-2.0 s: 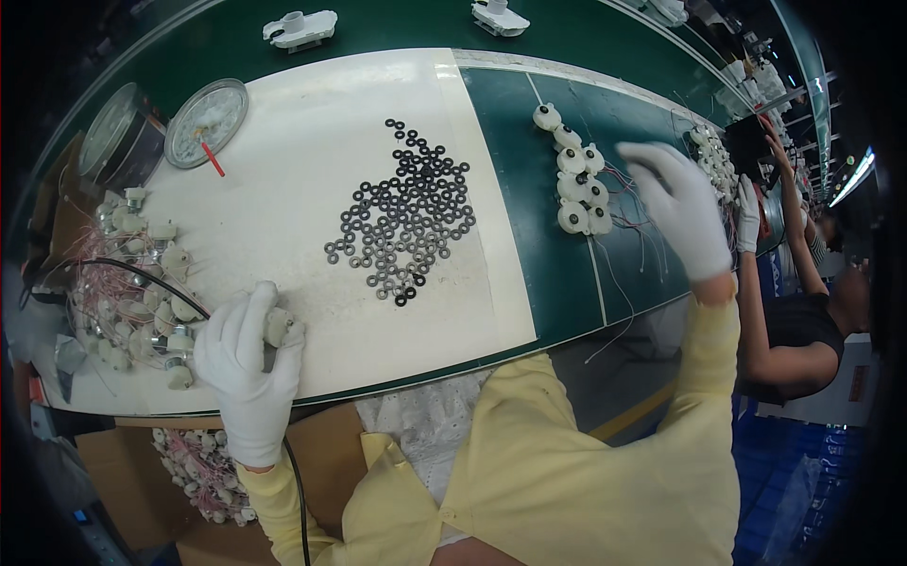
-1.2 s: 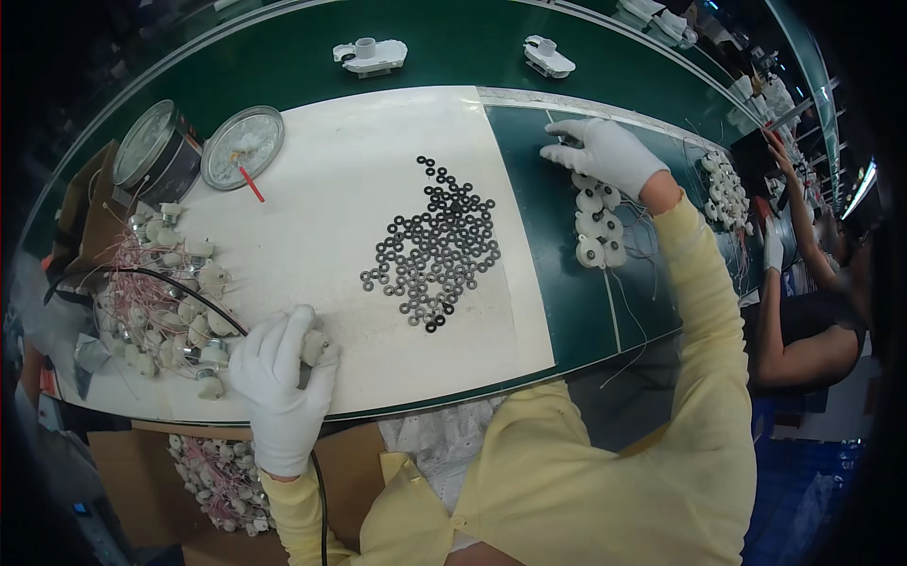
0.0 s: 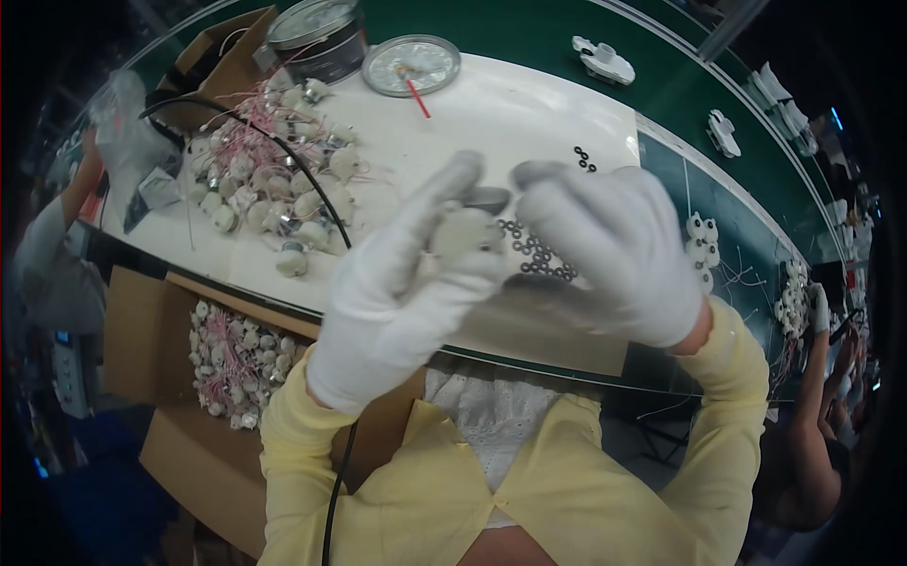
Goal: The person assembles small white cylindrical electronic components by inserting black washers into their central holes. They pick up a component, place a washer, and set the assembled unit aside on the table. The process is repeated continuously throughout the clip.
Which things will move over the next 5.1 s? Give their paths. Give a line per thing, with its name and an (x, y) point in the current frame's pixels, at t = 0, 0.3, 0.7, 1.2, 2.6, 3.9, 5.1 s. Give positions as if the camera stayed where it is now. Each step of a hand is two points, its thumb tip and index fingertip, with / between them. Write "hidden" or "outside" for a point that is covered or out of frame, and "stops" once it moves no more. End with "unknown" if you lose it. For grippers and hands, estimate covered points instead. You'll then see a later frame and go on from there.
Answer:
white wired motor: (465, 239) (558, 184) (645, 330) (628, 302) (612, 305) (726, 309) hidden
white wired motor: hidden hidden hidden hidden hidden (387, 262) (458, 253)
left hand: (473, 262)/(445, 158) (462, 265)/(459, 174) (349, 206)/(354, 164) (383, 233)/(384, 199) (427, 255)/(436, 214) (410, 251)/(418, 217) (480, 256)/(463, 162)
right hand: (545, 266)/(534, 183) (530, 247)/(507, 111) (642, 363)/(631, 292) (619, 315)/(625, 283) (617, 315)/(611, 296) (710, 321)/(722, 288) (545, 305)/(516, 198)

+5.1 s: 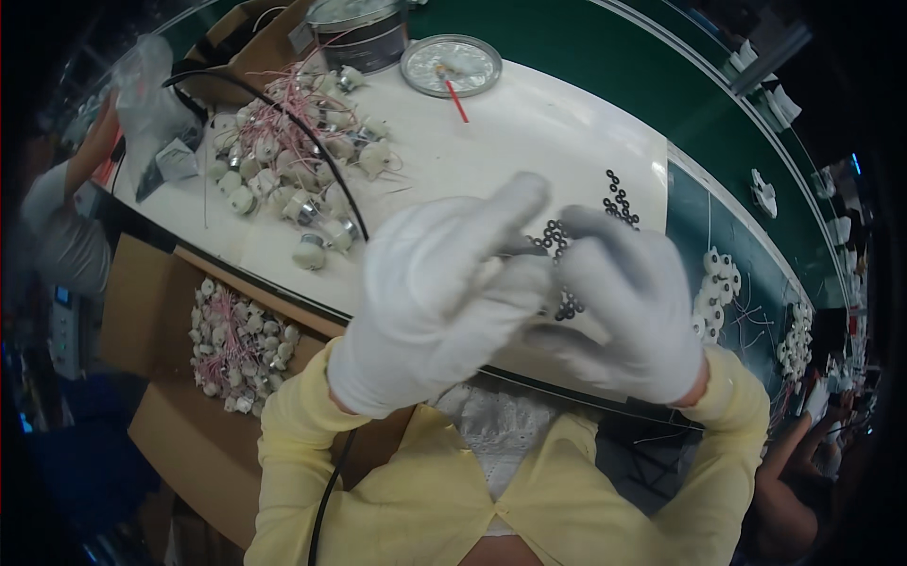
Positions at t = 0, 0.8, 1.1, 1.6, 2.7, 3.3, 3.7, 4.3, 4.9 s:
white wired motor: (496, 273) (634, 338) (628, 325) (611, 315) (593, 298) (609, 324) (611, 321) (618, 359) (746, 338)
white wired motor: (309, 252) (309, 252) (372, 262) (374, 267) (373, 267) (374, 266) (372, 267) (372, 261) (358, 268)
black washer: hidden hidden hidden hidden hidden (601, 328) (612, 339) (626, 353) (751, 336)
left hand: (517, 279)/(512, 179) (342, 274)/(353, 237) (385, 259)/(394, 228) (391, 260)/(400, 229) (388, 260)/(391, 233) (384, 263)/(390, 232) (385, 262)/(390, 230) (376, 261)/(384, 229) (361, 272)/(366, 227)
right hand: (567, 329)/(556, 221) (628, 354)/(630, 306) (616, 340)/(624, 305) (613, 328)/(612, 300) (616, 315)/(600, 299) (632, 338)/(619, 324) (632, 339)/(616, 319) (632, 388)/(646, 358) (730, 355)/(744, 318)

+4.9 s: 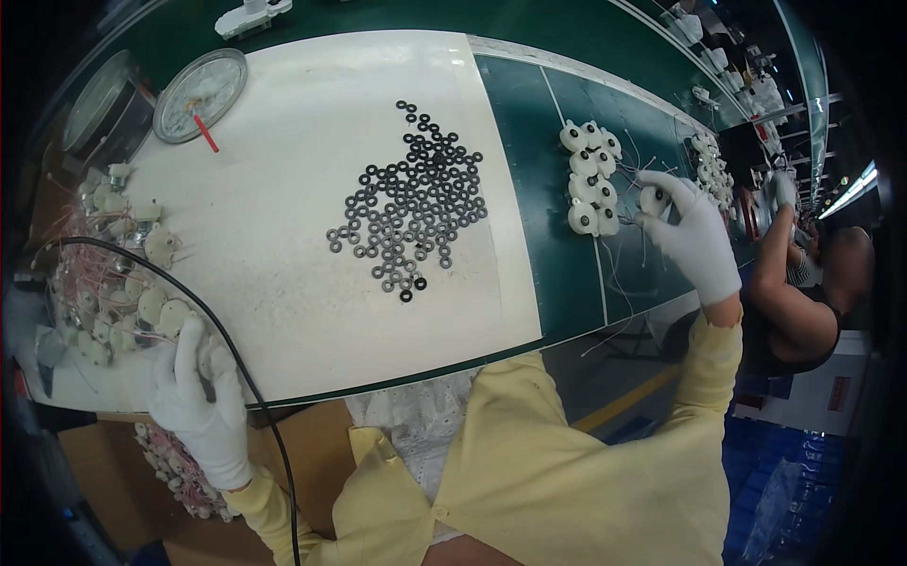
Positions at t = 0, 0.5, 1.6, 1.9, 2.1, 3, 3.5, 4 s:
white wired motor: (653, 200) (621, 173) hidden hidden hidden hidden hidden hidden
white wired motor: (208, 357) (210, 360) (342, 465) (592, 361) (525, 282) (486, 271) (465, 266) (479, 281)
white wired motor: (174, 318) (174, 318) (174, 318) (194, 334) (206, 344) (234, 352) stops
black washer: (659, 195) (621, 166) hidden hidden hidden hidden hidden hidden
left hand: (216, 356)/(190, 317) (219, 366)/(188, 333) (398, 483)/(317, 348) (180, 351)/(155, 322) (206, 345)/(183, 317) (256, 338)/(227, 315) stops
right hand: (644, 224)/(641, 179) (626, 192)/(626, 165) (412, 467)/(369, 268) (622, 349)/(509, 218) (517, 299)/(517, 234) (505, 273)/(491, 243) (496, 264)/(472, 250) (513, 278)/(494, 273)

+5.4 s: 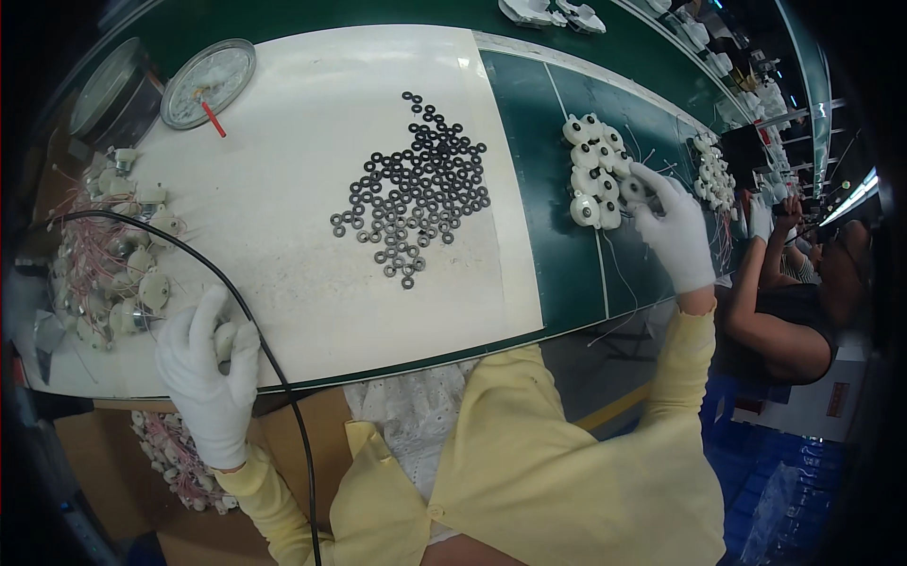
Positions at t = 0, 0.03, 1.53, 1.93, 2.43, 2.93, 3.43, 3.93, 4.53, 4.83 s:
white wired motor: (633, 190) (630, 189) (609, 165) hidden hidden hidden hidden hidden hidden hidden
white wired motor: (227, 341) (226, 340) (226, 357) (214, 416) (389, 460) (605, 254) (583, 267) (579, 267) (591, 275) (585, 269)
pile of white motors with pink wires: (113, 255) (113, 255) (113, 255) (113, 255) (113, 255) (113, 255) (125, 249) (137, 239) (156, 241) (161, 260)
left hand: (234, 331)/(213, 287) (234, 331)/(213, 287) (231, 350)/(213, 311) (271, 406)/(206, 359) (454, 466)/(382, 331) (178, 144)/(162, 120) (156, 159)/(129, 174) (109, 158)/(101, 150) (171, 150)/(159, 168) (161, 185)/(161, 164)
right hand: (636, 205)/(633, 167) (633, 202)/(630, 166) (488, 288)/(445, 257) (443, 339)/(403, 312) (403, 460)/(380, 365) (635, 237)/(553, 170) (606, 234)/(510, 209) (604, 233)/(513, 212) (610, 243)/(537, 236) (613, 242)/(540, 222)

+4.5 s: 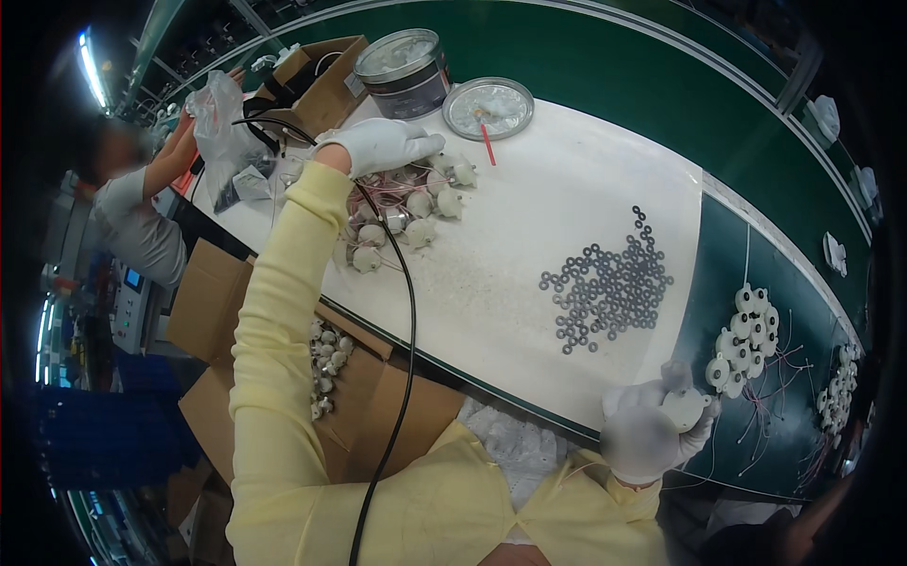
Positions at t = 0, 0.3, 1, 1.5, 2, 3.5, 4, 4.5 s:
white wired motor: (683, 409) (685, 405) (689, 404) (684, 399) (651, 401) (618, 376) (631, 379) (661, 395)
pile of white motors with pink wires: (397, 198) (404, 217) (389, 198) (386, 199) (383, 206) stops
black washer: hidden hidden hidden hidden hidden (609, 367) (622, 374) (671, 390)
left hand: (443, 144)/(423, 147) (436, 171)/(437, 153) (313, 210)/(300, 189) (306, 167)/(313, 151) (456, 193)/(458, 162) (480, 328)/(497, 291) (476, 330)/(496, 294) (468, 318)/(489, 289)
right hand: (714, 401)/(668, 364) (718, 401)/(675, 355) (717, 396)/(676, 349) (714, 393)/(676, 348) (627, 422)/(646, 375) (614, 388)/(619, 357) (631, 386)/(636, 365) (641, 395)/(673, 373)

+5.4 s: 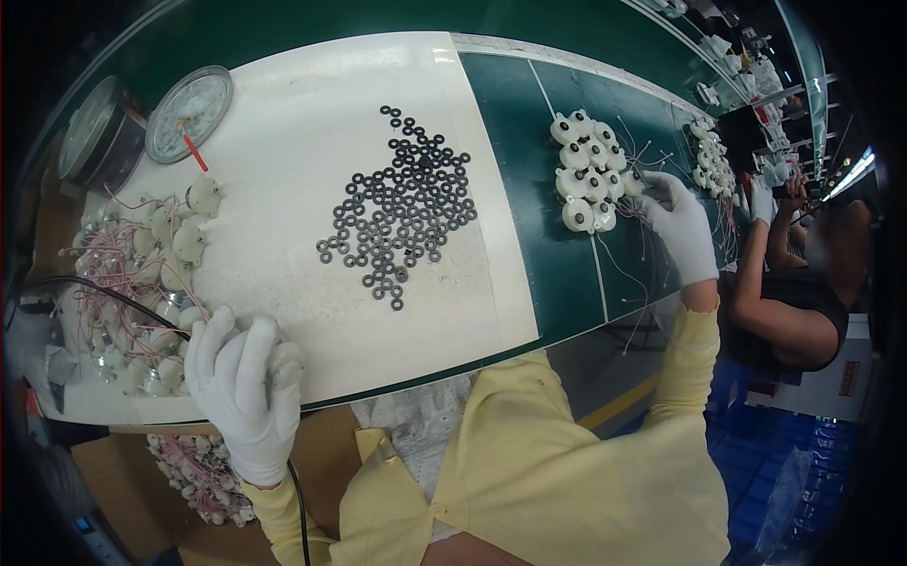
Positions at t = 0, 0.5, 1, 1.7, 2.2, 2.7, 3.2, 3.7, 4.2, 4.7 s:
white wired motor: (281, 362) (259, 403) (603, 361) (492, 268) (474, 252) (465, 259) (487, 291) (540, 273) (575, 266) (622, 215)
white wired motor: (194, 320) (194, 320) (194, 320) (271, 326) (292, 323) (290, 322) (291, 323) (288, 323) (280, 325) (279, 324)
black washer: hidden hidden (441, 252) (441, 252) (441, 252) (446, 252) (497, 258) (540, 264) (579, 257) (622, 211)
left hand: (283, 357)/(264, 320) (271, 424)/(207, 353) (303, 372)/(283, 322) (278, 323)/(261, 287) (299, 324)/(283, 299) (300, 326)/(281, 294) (297, 328)/(278, 293) (292, 324)/(274, 294) (280, 324)/(266, 292) (281, 323)/(266, 293)
right hand: (637, 200)/(639, 174) (557, 306)/(581, 241) (601, 403)/(509, 274) (487, 274)/(482, 246) (479, 260)/(465, 228) (460, 263)/(468, 238) (483, 300)/(496, 277) (559, 245)/(557, 226) (545, 282)/(566, 245) (627, 233)/(633, 203)

